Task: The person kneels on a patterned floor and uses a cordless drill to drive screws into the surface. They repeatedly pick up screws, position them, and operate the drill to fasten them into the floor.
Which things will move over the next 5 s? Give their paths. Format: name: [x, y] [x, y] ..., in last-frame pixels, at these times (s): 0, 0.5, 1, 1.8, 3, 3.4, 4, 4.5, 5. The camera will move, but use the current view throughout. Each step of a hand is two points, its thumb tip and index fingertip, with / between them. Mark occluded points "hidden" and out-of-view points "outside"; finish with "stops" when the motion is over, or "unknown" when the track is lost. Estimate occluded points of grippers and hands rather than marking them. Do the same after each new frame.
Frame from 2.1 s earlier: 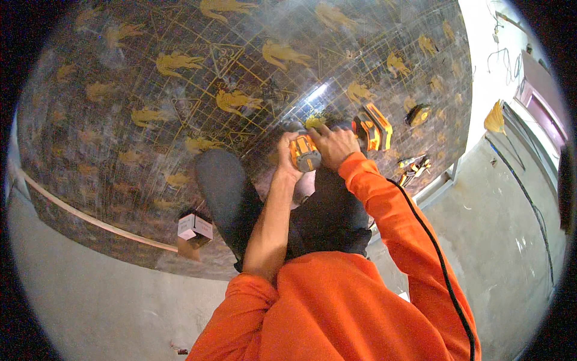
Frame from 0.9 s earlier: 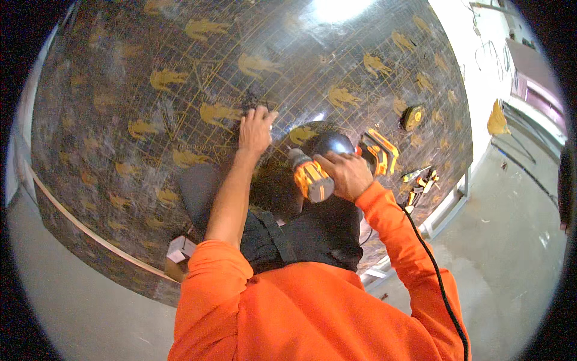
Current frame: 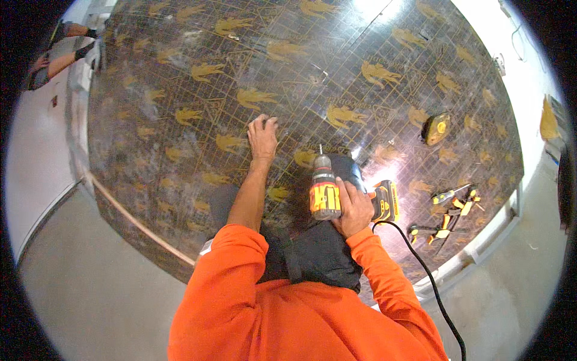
orange and yellow cordless drill: [327, 195] [331, 185] [348, 191] [340, 262] [329, 273] [331, 263] [307, 260] [319, 256] [293, 303]
small white cardboard screw box: [206, 247] [206, 247] [206, 247] [220, 252] [231, 280] stops
left hand: [277, 123]/[276, 117] [243, 147]/[244, 145] [243, 269]/[244, 267] [236, 249]/[232, 245] [299, 248]/[304, 235] [260, 227]/[253, 214] [250, 217]/[238, 207] [250, 212]/[236, 201] [254, 211]/[237, 196]
right hand: [332, 209]/[340, 178] [336, 201]/[345, 170] [352, 204]/[356, 186] [338, 267]/[339, 256] [327, 271]/[322, 263] [329, 264]/[325, 253] [311, 265]/[302, 251] [317, 261]/[315, 245] [299, 304]/[290, 298]

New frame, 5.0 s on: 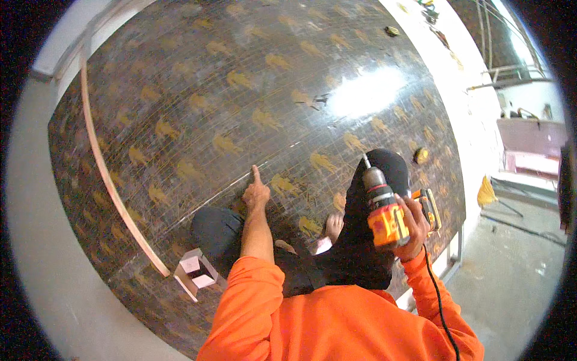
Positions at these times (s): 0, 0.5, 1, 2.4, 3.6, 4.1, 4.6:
orange and yellow cordless drill: [388, 220] [374, 195] [300, 118] [387, 96] [340, 219] [343, 204] [379, 122]
left hand: [263, 189]/[252, 166] [272, 193]/[252, 174] [275, 196]/[254, 182] [240, 138]/[232, 129] [260, 176]/[247, 180] [237, 140]/[229, 135] [206, 123]/[205, 117]
right hand: [389, 225]/[398, 198] [378, 182]/[373, 158] [310, 123]/[307, 91] [370, 105]/[377, 98] [349, 224]/[339, 198] [351, 211]/[337, 185] [364, 129]/[377, 118]

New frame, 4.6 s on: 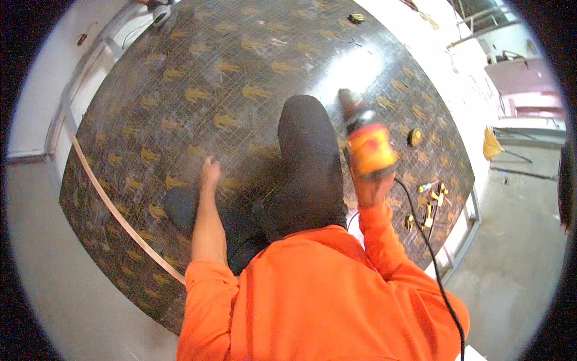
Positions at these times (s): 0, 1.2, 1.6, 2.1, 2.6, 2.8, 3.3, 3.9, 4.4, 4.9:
orange and yellow cordless drill: [371, 147] [257, 156] [219, 159] [209, 178] [213, 202] [221, 199] [221, 175] [229, 178] [233, 175] [235, 173]
black screw: hidden [236, 164] [212, 165] [179, 166] [169, 182] hidden hidden hidden [223, 158] [225, 163]
left hand: [215, 162]/[212, 156] [227, 157]/[231, 158] [188, 161]/[194, 161] [170, 163]/[174, 160] [166, 176]/[162, 172] [184, 169]/[181, 164] [206, 159]/[215, 157] [218, 163]/[229, 162] [220, 158]/[229, 157] [219, 162]/[223, 158]
right hand: [359, 157]/[368, 143] [268, 154]/[251, 137] [221, 168]/[217, 146] [202, 190]/[205, 171] [219, 211]/[211, 181] [221, 209]/[219, 185] [224, 188]/[225, 166] [245, 181]/[234, 160] stops

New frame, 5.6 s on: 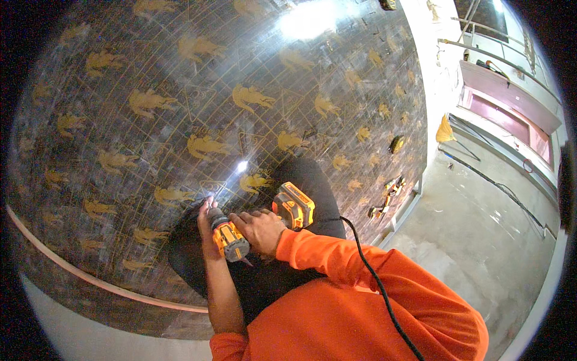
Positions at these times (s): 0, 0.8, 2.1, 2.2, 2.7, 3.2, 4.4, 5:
orange and yellow cordless drill: [231, 238] [239, 234] [241, 229] [242, 230] [245, 214] [243, 223] [240, 217] [241, 216]
black screw: [211, 198] [209, 189] hidden hidden hidden [214, 181] hidden hidden
left hand: [203, 204]/[210, 197] [210, 200]/[209, 193] [213, 216]/[225, 212] [215, 217]/[226, 214] [203, 218]/[217, 211] [210, 191]/[218, 185] [223, 211]/[232, 209] [222, 212]/[230, 208]
right hand: [249, 240]/[235, 214] [255, 237]/[239, 212] [255, 230]/[238, 204] [256, 230]/[238, 205] [254, 212]/[239, 197] [258, 220]/[234, 202] [252, 221]/[236, 199] [254, 215]/[234, 199]

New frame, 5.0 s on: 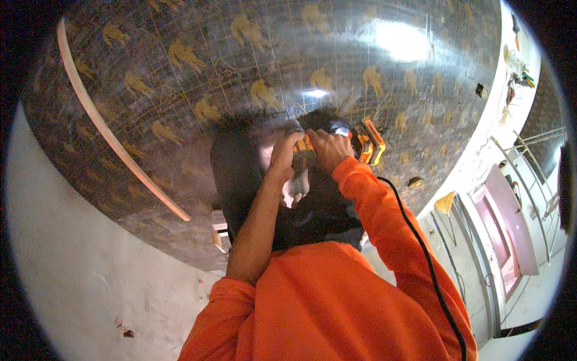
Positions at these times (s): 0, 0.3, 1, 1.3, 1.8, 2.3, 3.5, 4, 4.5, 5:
right hand: [315, 153]/[309, 131] [314, 148]/[309, 131] [317, 146]/[305, 122] [312, 151]/[302, 124] [312, 151]/[302, 126] [319, 155]/[313, 143] [313, 143]/[309, 130] stops

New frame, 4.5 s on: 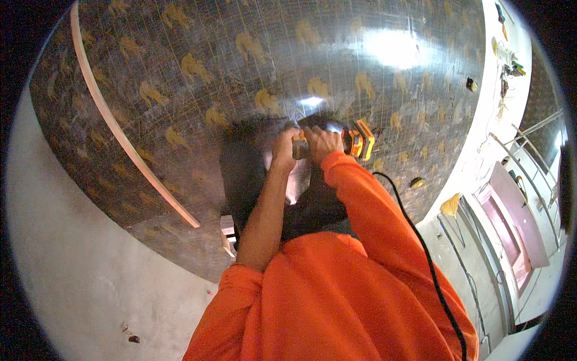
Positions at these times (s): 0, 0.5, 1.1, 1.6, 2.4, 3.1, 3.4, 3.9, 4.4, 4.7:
orange and yellow cordless drill: [302, 143] [301, 144] [300, 145] [302, 143] [323, 109] [348, 185] [336, 222] [337, 205] [331, 191] [329, 190]
left hand: [295, 129]/[299, 131] [296, 131]/[299, 133] [294, 130]/[298, 132] [293, 131]/[297, 132] [240, 209]/[237, 203] [232, 216]/[230, 215] [230, 213]/[227, 212] [228, 210]/[224, 209] [235, 218]/[230, 217] [238, 224]/[232, 222]
right hand: [309, 140]/[308, 132] [308, 142]/[307, 131] [309, 142]/[305, 129] [311, 140]/[305, 129] [337, 114]/[329, 101] [342, 190]/[354, 180] [335, 222]/[345, 214] [335, 206]/[348, 200] [332, 192]/[338, 178] [334, 192]/[335, 177]

